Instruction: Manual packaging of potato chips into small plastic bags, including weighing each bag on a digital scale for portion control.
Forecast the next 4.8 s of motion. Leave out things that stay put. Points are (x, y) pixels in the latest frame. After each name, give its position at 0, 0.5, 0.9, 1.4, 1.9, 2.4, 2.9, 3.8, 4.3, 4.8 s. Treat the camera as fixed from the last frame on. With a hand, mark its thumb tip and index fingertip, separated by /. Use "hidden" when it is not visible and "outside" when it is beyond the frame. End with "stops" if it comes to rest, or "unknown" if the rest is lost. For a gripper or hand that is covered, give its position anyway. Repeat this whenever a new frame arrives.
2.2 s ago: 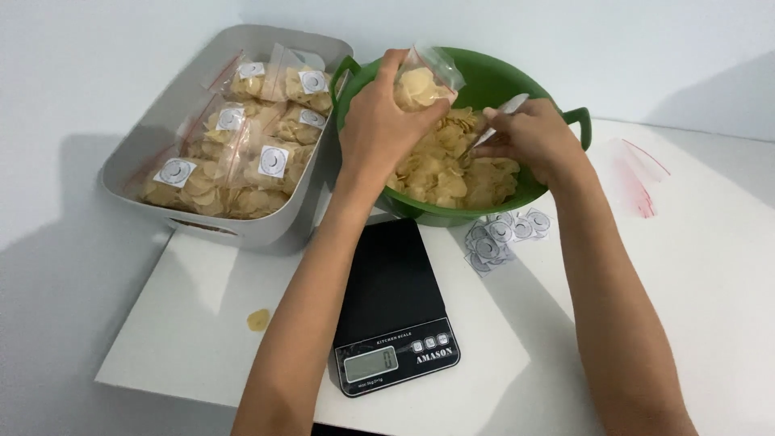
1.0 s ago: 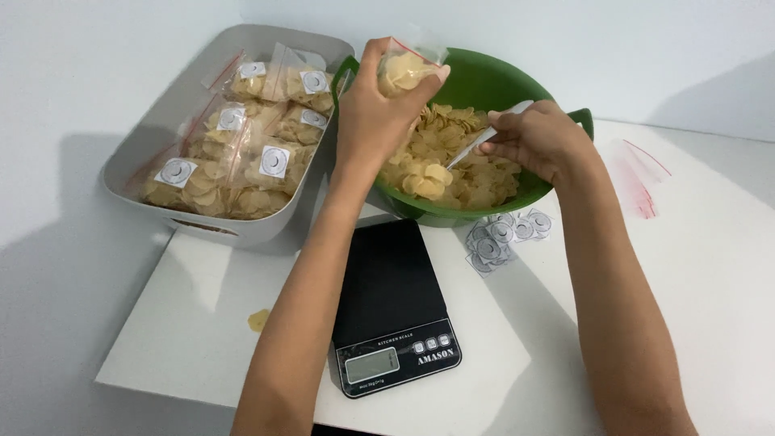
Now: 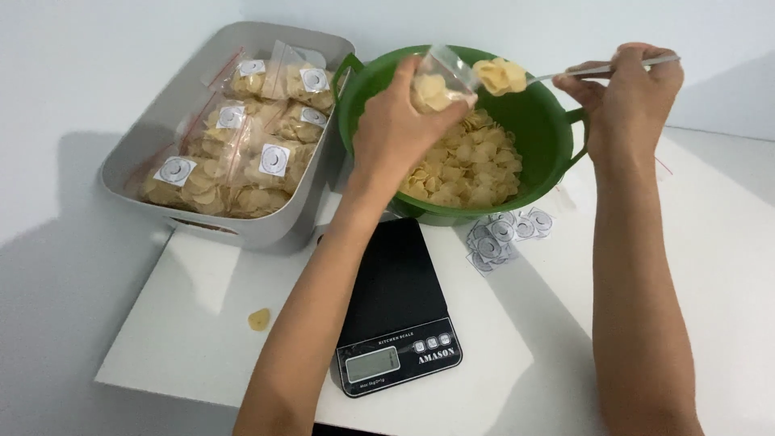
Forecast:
small clear zip bag of potato chips: (438, 87) (447, 93) (443, 87) (411, 66) (428, 77) (462, 107) (464, 110) (456, 105) (451, 115) (400, 171)
metal spoon: (567, 74) (534, 67) (522, 57) (495, 131) (470, 183) stops
left hand: (472, 105)/(430, 74) (476, 116)/(432, 78) (470, 108)/(431, 73) (443, 76)/(412, 62) (449, 115)/(418, 60) (450, 62)/(457, 61) (452, 71)/(448, 56) (437, 52)/(438, 66) (449, 77)/(453, 77) (373, 118)/(351, 178)
right hand: (623, 60)/(625, 58) (574, 36)/(577, 33) (553, 35)/(547, 34) (512, 119)/(490, 120) (486, 157)/(481, 135) (507, 69)/(513, 79) (509, 65)/(520, 69) (515, 63)/(518, 75) (502, 56)/(508, 61) (466, 120)/(465, 112)

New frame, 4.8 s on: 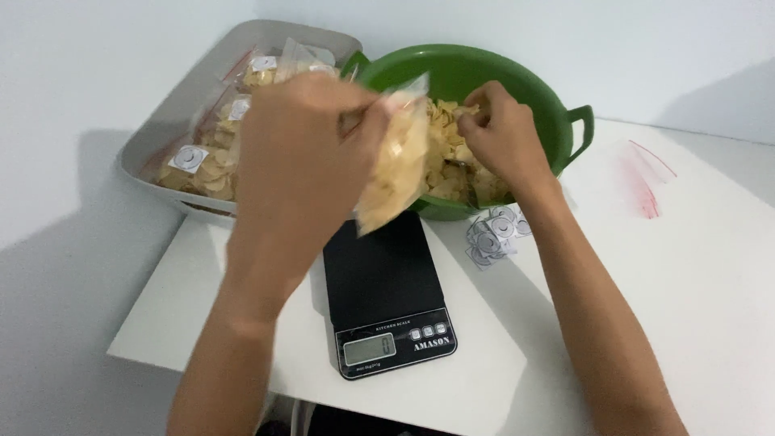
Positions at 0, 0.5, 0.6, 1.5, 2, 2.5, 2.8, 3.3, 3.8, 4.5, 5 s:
small clear zip bag of potato chips: (394, 157) (369, 252) (372, 253) (381, 270) (380, 270) (380, 270) (380, 270) (382, 269) (396, 262) (403, 157) (485, 79)
left hand: (370, 108)/(348, 163) (325, 213)/(336, 236) (330, 220)/(340, 247) (331, 273)/(338, 283) (315, 261)/(318, 281) (309, 264)/(314, 273) (308, 260)/(312, 280) (329, 256)/(333, 276) (370, 225)/(367, 238) (394, 82)/(393, 97) (493, 106)/outside
right hand: (466, 116)/(465, 109) (476, 127)/(465, 114) (476, 127)/(465, 114) (467, 128)/(457, 117) (469, 128)/(458, 117) (464, 130)/(454, 125) (465, 130)/(454, 124) (463, 127)/(455, 123) (465, 121)/(461, 113) (465, 96)/(429, 80) (479, 77)/(522, 19)

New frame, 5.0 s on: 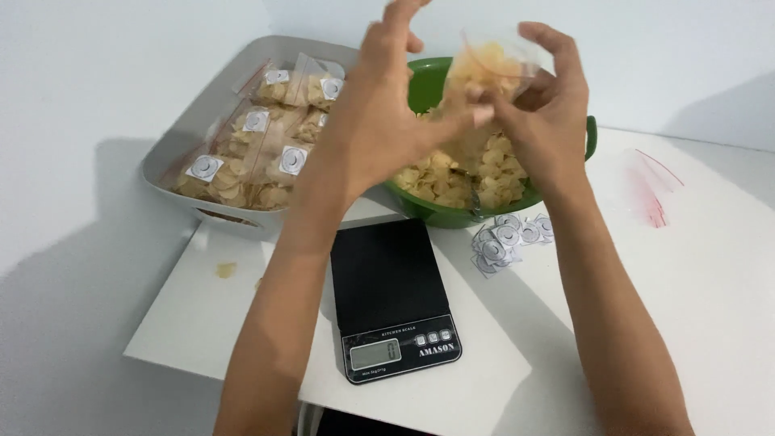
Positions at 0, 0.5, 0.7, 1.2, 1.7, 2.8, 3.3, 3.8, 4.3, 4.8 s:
small clear zip bag of potato chips: (482, 91) (448, 85) (424, 91) (432, 102) (443, 111) (439, 114) (445, 121) (446, 123) (443, 126) (442, 129)
metal spoon: (472, 188) (472, 188) (472, 188) (480, 175) (476, 141) (499, 86) (538, 75) (549, 71) (530, 82) (530, 84)
left hand: (487, 116)/outside (462, 138)/(421, 30) (434, 135)/(401, 47) (447, 135)/(421, 90) (443, 147)/(432, 99) (451, 146)/(436, 111) (451, 151)/(436, 107) (450, 149)/(435, 106) (443, 154)/(435, 101) (442, 154)/(436, 114)
right hand: (475, 90)/(515, 35) (475, 86)/(494, 62) (470, 162)/(479, 147) (517, 185)/(495, 195) (485, 99)/(482, 114) (553, 61)/(534, 69) (604, 39)/(583, 58) (604, 35)/(588, 52) (584, 44)/(570, 59) (581, 45)/(569, 58)

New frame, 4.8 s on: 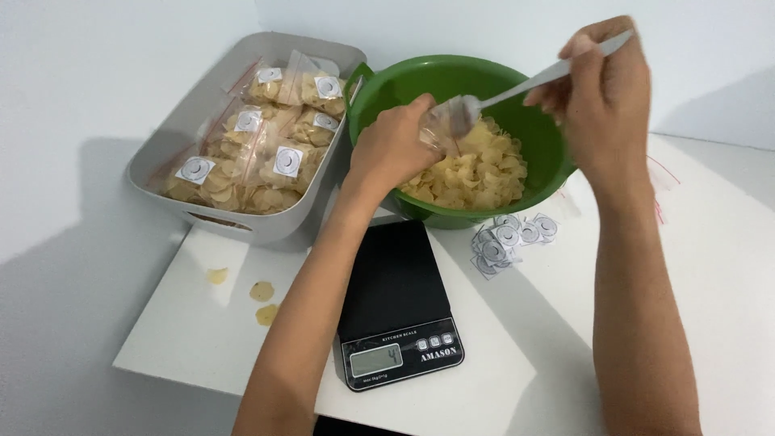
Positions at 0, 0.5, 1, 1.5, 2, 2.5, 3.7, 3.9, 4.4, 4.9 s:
small clear zip bag of potato chips: (441, 128) (438, 128) (438, 127) (441, 128) (443, 129) (443, 132) (440, 155) (456, 166) (503, 118) (408, 155)
metal spoon: (533, 82) (518, 88) (518, 85) (523, 81) (532, 91) (532, 95) (474, 191) stops
left hand: (441, 154)/(434, 113) (443, 151)/(433, 115) (443, 149)/(433, 118) (445, 151)/(430, 113) (435, 157)/(426, 123) (437, 157)/(426, 134) (431, 139)/(504, 115) (450, 151)/(502, 134) (504, 139)/(503, 114) (411, 176)/(403, 147)
right hand: (586, 42)/(574, 56) (568, 53)/(555, 66) (575, 46)/(558, 59) (583, 40)/(569, 55) (567, 57)/(556, 73) (578, 55)/(564, 68) (527, 127)/(522, 71) (520, 118)/(518, 129) (569, 49)/(584, 61) (511, 97)/(515, 93)

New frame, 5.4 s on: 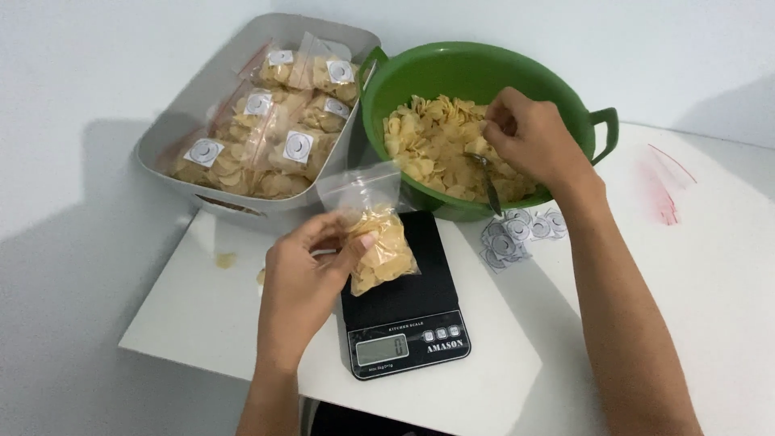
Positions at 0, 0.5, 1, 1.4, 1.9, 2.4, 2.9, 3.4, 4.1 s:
small clear zip bag of potato chips: (374, 235) (391, 262) (392, 264) (388, 263) (388, 263) (388, 263) (387, 263) (409, 254) (461, 122)
left hand: (371, 236)/(348, 218) (387, 251)/(357, 232) (381, 254)/(334, 216) (347, 236)/(329, 201) (329, 227)/(323, 204) (355, 220)/(351, 204) (366, 203)/(368, 209) (410, 225)/(418, 237) (449, 51)/(468, 56)
right hand: (488, 128)/(491, 123) (481, 139)/(489, 138) (482, 143)/(491, 142) (492, 139)/(490, 142) (491, 140)/(489, 144) (490, 140)/(486, 145) (478, 141)/(484, 142) (489, 136)/(492, 146) (466, 135)/(465, 58)

